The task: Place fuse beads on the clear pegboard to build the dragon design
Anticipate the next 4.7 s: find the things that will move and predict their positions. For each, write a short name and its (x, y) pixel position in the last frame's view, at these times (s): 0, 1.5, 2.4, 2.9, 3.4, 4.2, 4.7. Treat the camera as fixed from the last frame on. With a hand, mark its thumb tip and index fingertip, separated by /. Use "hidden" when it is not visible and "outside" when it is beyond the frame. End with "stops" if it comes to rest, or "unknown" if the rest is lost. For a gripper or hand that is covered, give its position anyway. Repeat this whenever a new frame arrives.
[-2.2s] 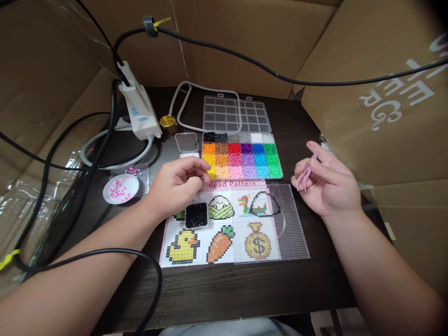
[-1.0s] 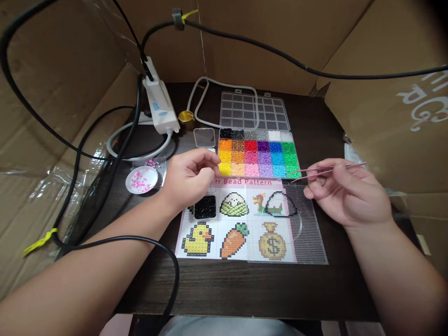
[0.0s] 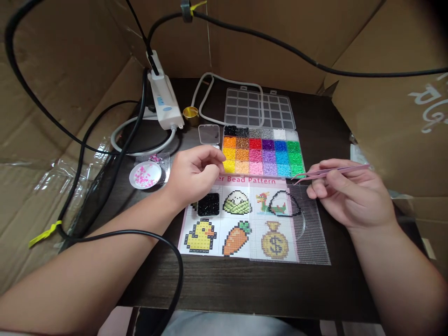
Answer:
pink curved tweezers: (329, 173) (331, 169) (325, 183) (349, 166) (335, 172) (324, 174) (324, 176)
right hand: (326, 174)/(322, 165) (329, 168)/(330, 155) (309, 187)/(308, 186) (349, 163)/(342, 164) (332, 169)/(324, 169) (316, 176)/(310, 171) (308, 175)/(310, 190)

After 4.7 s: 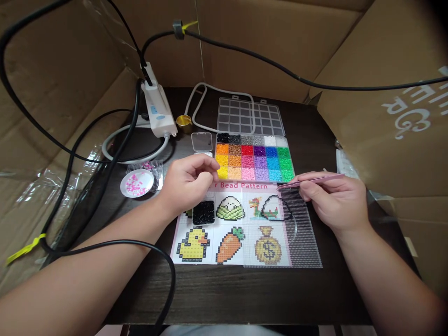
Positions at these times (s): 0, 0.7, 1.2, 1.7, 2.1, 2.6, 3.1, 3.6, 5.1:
pink curved tweezers: (312, 181) (306, 183) (304, 184) (304, 185) (305, 185) (305, 184) (304, 185) (304, 185) (304, 191)
right hand: (297, 181)/(300, 195) (292, 184)/(292, 198) (291, 185)/(290, 196) (291, 185)/(290, 197) (291, 185)/(289, 195) (291, 185)/(286, 192) (291, 186)/(286, 191) (290, 185)/(287, 192) (287, 192)/(283, 194)

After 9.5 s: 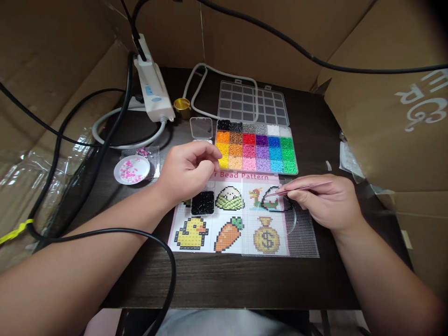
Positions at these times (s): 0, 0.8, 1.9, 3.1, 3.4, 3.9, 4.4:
pink curved tweezers: (305, 188) (304, 188) (301, 193) (302, 193) (303, 193) (299, 197) (297, 197)
right hand: (284, 190)/(280, 191) (283, 192)/(281, 192) (283, 197)/(280, 195) (283, 198)/(279, 195) stops

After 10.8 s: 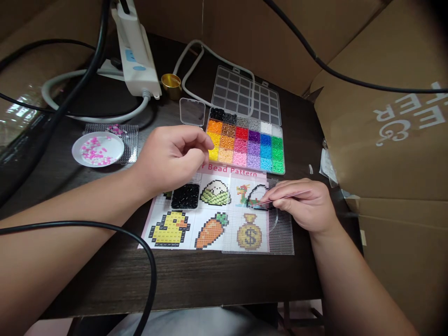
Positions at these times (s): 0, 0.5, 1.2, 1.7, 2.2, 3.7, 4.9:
pink curved tweezers: (286, 197) (285, 197) (287, 196) (288, 195) (287, 197) (291, 185) (312, 167)
right hand: (269, 203)/(267, 202) (270, 202)/(268, 201) (271, 200)/(270, 201) (272, 200)/(271, 201) (270, 202)/(269, 203) (283, 188)/(277, 190) (323, 163)/(329, 172)

